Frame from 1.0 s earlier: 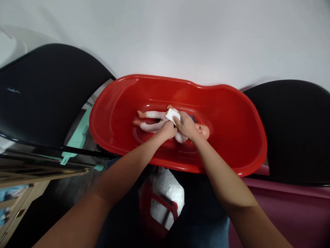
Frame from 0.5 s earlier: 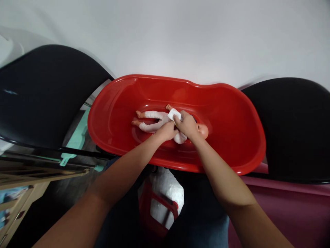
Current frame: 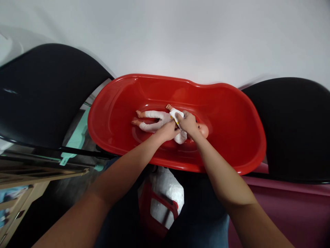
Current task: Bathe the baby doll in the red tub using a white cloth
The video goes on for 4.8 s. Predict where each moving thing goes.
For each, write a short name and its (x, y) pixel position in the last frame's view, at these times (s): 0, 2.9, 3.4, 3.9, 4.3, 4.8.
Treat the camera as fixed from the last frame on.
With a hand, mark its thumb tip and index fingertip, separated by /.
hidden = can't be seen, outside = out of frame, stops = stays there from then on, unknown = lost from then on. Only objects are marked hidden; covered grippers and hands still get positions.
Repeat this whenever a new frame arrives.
white cloth with yellow marks: (177, 115) (191, 110) (193, 108) (176, 115) (182, 117) (182, 116)
right hand: (177, 114)/(179, 118) (199, 100)/(187, 103) (202, 101)/(190, 103) (174, 115)/(174, 110) (180, 111)/(180, 113) (179, 110)/(180, 115)

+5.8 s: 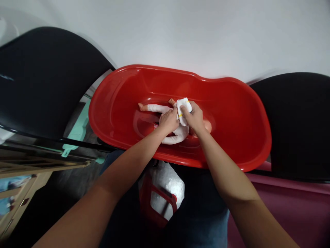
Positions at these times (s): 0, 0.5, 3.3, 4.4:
right hand: (182, 106)/(182, 105) (184, 103)/(184, 108) (190, 100)/(184, 106) (180, 106)/(180, 104)

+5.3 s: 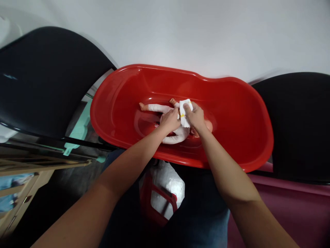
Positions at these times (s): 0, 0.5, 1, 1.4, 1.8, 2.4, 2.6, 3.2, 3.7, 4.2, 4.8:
white cloth with yellow marks: (185, 112) (193, 109) (184, 111) (187, 110) (184, 111) (187, 111) (182, 112) (184, 112) (190, 107) (184, 113) (197, 107)
left hand: (182, 117)/(179, 111) (182, 117)/(179, 109) (180, 117)/(179, 110) (180, 118)/(178, 111) (180, 118)/(178, 110) (179, 118)/(179, 110) (181, 118)/(180, 109) (182, 117)/(179, 110) (182, 116)/(180, 109) (183, 118)/(180, 112) (169, 108)/(168, 101)
right hand: (184, 103)/(182, 106) (198, 96)/(190, 102) (185, 103)/(182, 106) (188, 100)/(186, 108) (184, 103)/(183, 107) (187, 102)/(184, 107) (183, 104)/(184, 107) (185, 103)/(184, 107) (194, 99)/(187, 100) (184, 104)/(183, 108) (204, 93)/(194, 99)

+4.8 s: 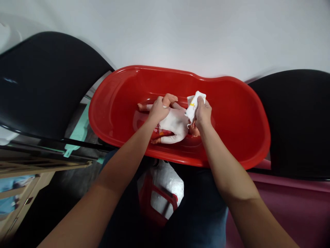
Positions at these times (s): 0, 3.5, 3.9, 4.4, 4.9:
white cloth with yellow marks: (194, 106) (192, 105) (178, 111) (184, 109) (185, 106)
left hand: (167, 108)/(166, 101) (178, 113)/(178, 104) (176, 114)/(175, 104) (177, 115)/(178, 106) (178, 115)/(179, 106)
right hand: (201, 92)/(191, 98) (199, 93)/(192, 102) (178, 104)/(180, 99) (181, 102)/(182, 104) (183, 101)/(185, 103)

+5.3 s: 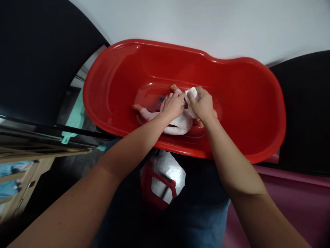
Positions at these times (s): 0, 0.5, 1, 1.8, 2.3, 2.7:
white cloth with yellow marks: (191, 97) (196, 100) (193, 100) (194, 100) (208, 91) (192, 98)
right hand: (188, 90)/(189, 93) (194, 87)/(195, 94) (192, 88)/(194, 94) (197, 84)/(194, 95) (218, 78)/(207, 84) (191, 87)/(191, 94)

